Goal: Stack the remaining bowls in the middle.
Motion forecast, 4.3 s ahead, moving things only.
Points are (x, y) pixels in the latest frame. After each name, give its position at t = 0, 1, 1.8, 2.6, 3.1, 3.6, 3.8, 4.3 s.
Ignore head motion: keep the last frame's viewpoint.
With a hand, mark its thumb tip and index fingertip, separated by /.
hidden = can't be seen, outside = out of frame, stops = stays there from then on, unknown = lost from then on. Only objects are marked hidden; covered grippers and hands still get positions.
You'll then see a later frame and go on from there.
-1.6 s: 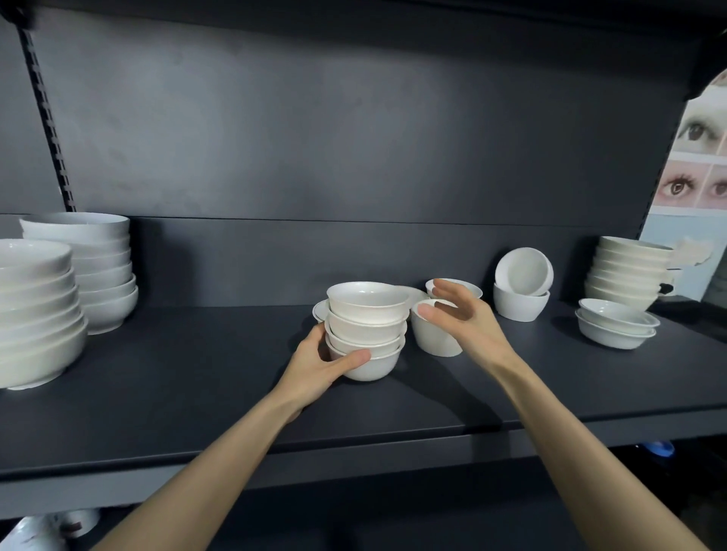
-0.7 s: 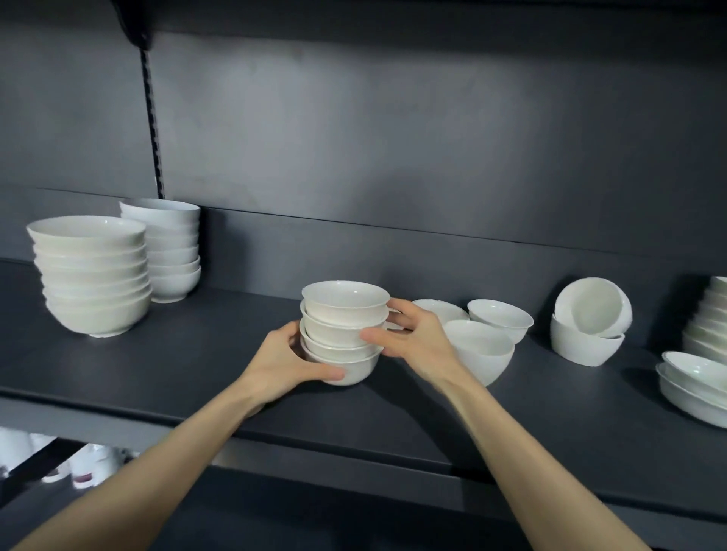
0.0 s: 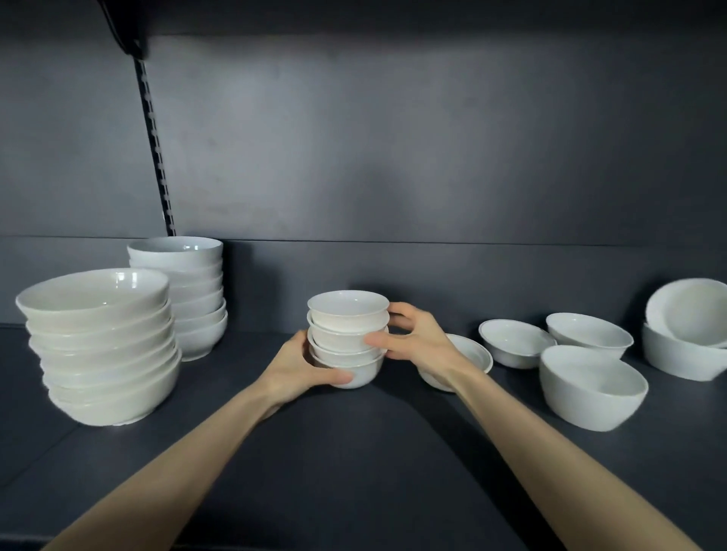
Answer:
small white flared bowl: (588, 334) (588, 334) (597, 332) (427, 252) (351, 286) (350, 292) (351, 292) (338, 291)
left hand: (353, 386)/(334, 340) (561, 327)/(546, 312) (600, 340)/(563, 329) (416, 243)/(400, 229) (329, 284)/(320, 270) (334, 297)/(320, 283) (328, 294)/(316, 267) (442, 316)/(435, 287)
right hand: (366, 337)/(372, 307) (653, 337)/(653, 318) (623, 344)/(617, 331) (456, 270)/(456, 232) (369, 303)/(373, 269) (369, 308)/(370, 281) (378, 307)/(391, 276) (504, 313)/(509, 290)

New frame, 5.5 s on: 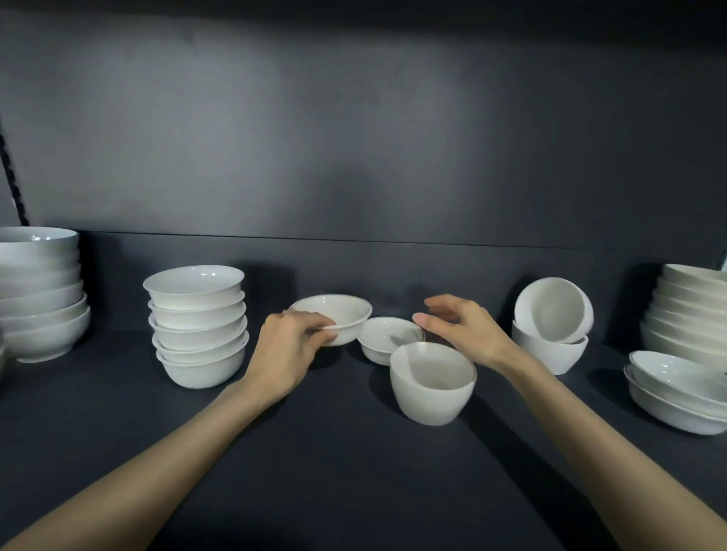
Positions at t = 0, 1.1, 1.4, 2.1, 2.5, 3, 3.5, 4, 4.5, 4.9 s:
shallow white bowl: (333, 318) (390, 325) (389, 325) (487, 264) (688, 305) outside (717, 358) (712, 356) stops
shallow white bowl: (389, 339) (389, 339) (383, 354) (484, 296) (696, 347) outside (721, 394) (711, 392) (700, 388) (700, 388)
left hand: (331, 327)/(333, 326) (376, 350)/(369, 301) (374, 359)/(374, 311) (467, 301)/(468, 257) (674, 350)/(657, 304) outside/(708, 345) (714, 397)/(699, 350) (708, 395)/(697, 349) (685, 383)/(648, 355) (594, 349)/(574, 331)
right hand: (414, 314)/(421, 298) (418, 326)/(416, 325) (413, 322)/(410, 326) (516, 285)/(513, 261) outside outside outside outside outside (690, 319)/(664, 286)

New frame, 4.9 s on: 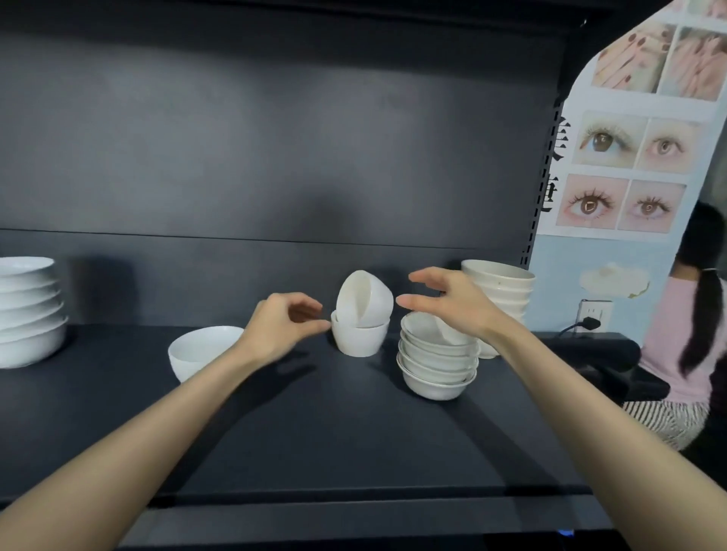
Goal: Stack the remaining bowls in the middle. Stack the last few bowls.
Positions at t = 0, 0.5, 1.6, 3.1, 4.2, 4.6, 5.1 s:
deep white bowl: (202, 351) (219, 354) (291, 269) (318, 286) (320, 287) (313, 288) (313, 288)
deep white bowl: (365, 299) (359, 298) (334, 311) (322, 315) (321, 316) (317, 311) (317, 311)
left hand: (330, 324)/(324, 310) (231, 377)/(210, 372) (287, 287)/(289, 280) (314, 294)/(312, 273) (314, 299)/(312, 280) (287, 307)/(287, 296) (153, 314)/(168, 271)
right hand: (397, 297)/(405, 272) (340, 293)/(366, 262) (322, 296)/(353, 283) (314, 326)/(344, 295) (316, 328)/(342, 303) (325, 330)/(349, 302) (244, 307)/(260, 271)

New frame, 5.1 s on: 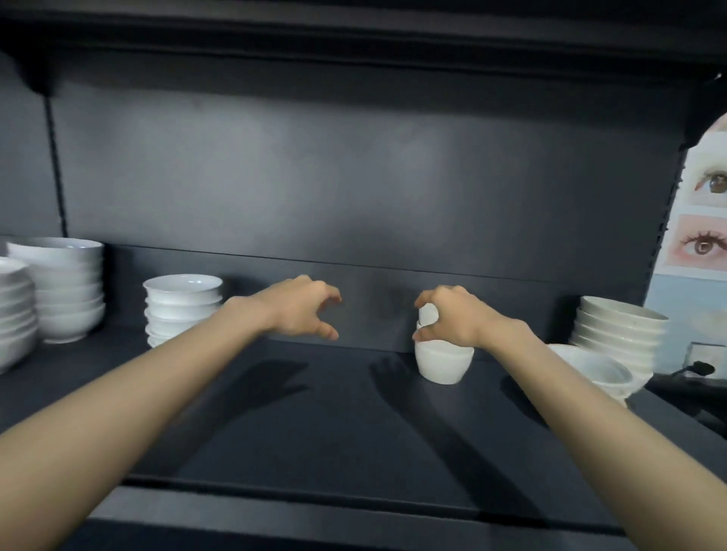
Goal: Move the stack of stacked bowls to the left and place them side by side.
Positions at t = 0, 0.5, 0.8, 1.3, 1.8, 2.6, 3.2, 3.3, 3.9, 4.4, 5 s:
stack of large cream bowls: (14, 312) (14, 312) (14, 312) (14, 312) outside (77, 317) (83, 309) stops
left hand: (340, 334)/(341, 296) (115, 388)/(131, 332) outside outside outside outside/(48, 323) (9, 342)/(40, 324) outside/(30, 313) outside/(6, 291) outside/(61, 291) (17, 325)/(57, 293)
right hand: (411, 332)/(414, 299) (229, 356)/(239, 313) (74, 356)/(104, 313) outside outside/(3, 274) (35, 312)/(99, 287) (47, 310)/(94, 305) (34, 306)/(84, 299) outside/(11, 291) outside/(85, 269) (4, 280)/(68, 265)

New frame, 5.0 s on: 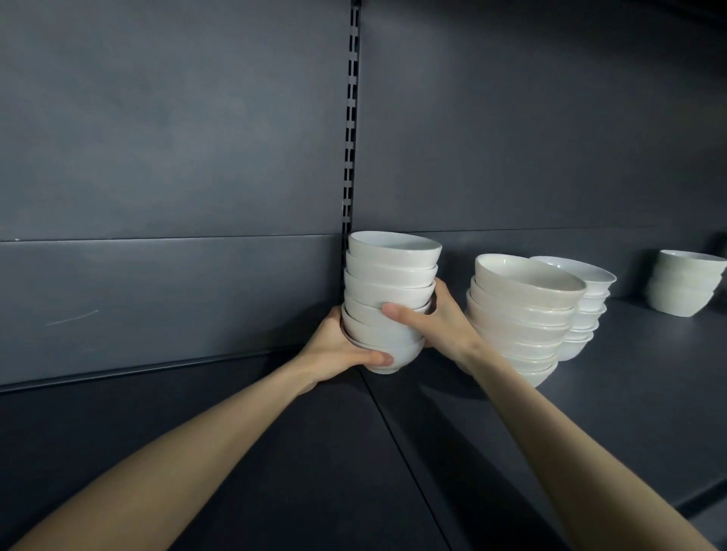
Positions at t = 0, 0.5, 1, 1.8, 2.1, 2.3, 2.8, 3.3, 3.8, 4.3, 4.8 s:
stack of six white bowls: (390, 301) (307, 296) outside outside hidden hidden outside outside outside outside hidden
left hand: (387, 363)/(364, 310) (312, 373)/(295, 318) outside outside unknown
right hand: (381, 308)/(407, 272) (303, 303)/(330, 261) outside unknown

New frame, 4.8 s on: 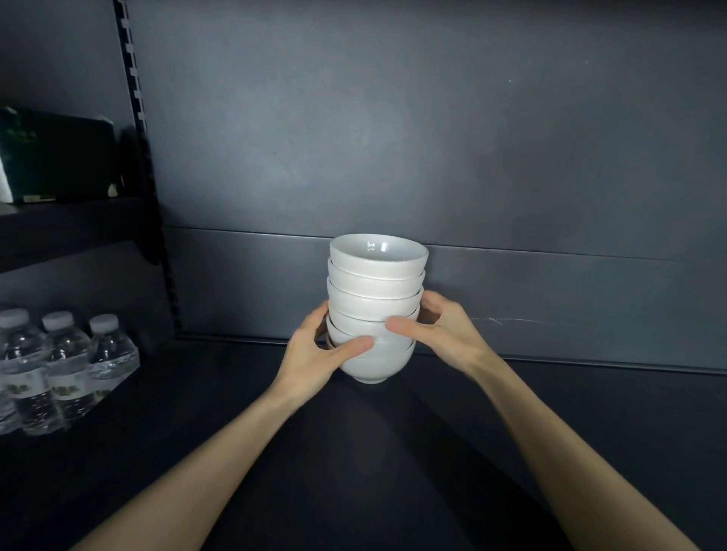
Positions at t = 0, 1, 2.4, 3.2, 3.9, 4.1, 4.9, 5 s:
stack of six white bowls: (375, 308) (371, 310) (411, 313) hidden hidden hidden hidden hidden
left hand: (374, 343)/(352, 299) (372, 329)/(346, 284) (663, 334)/(630, 281) unknown
right hand: (387, 324)/(395, 296) (395, 277)/(412, 237) outside unknown

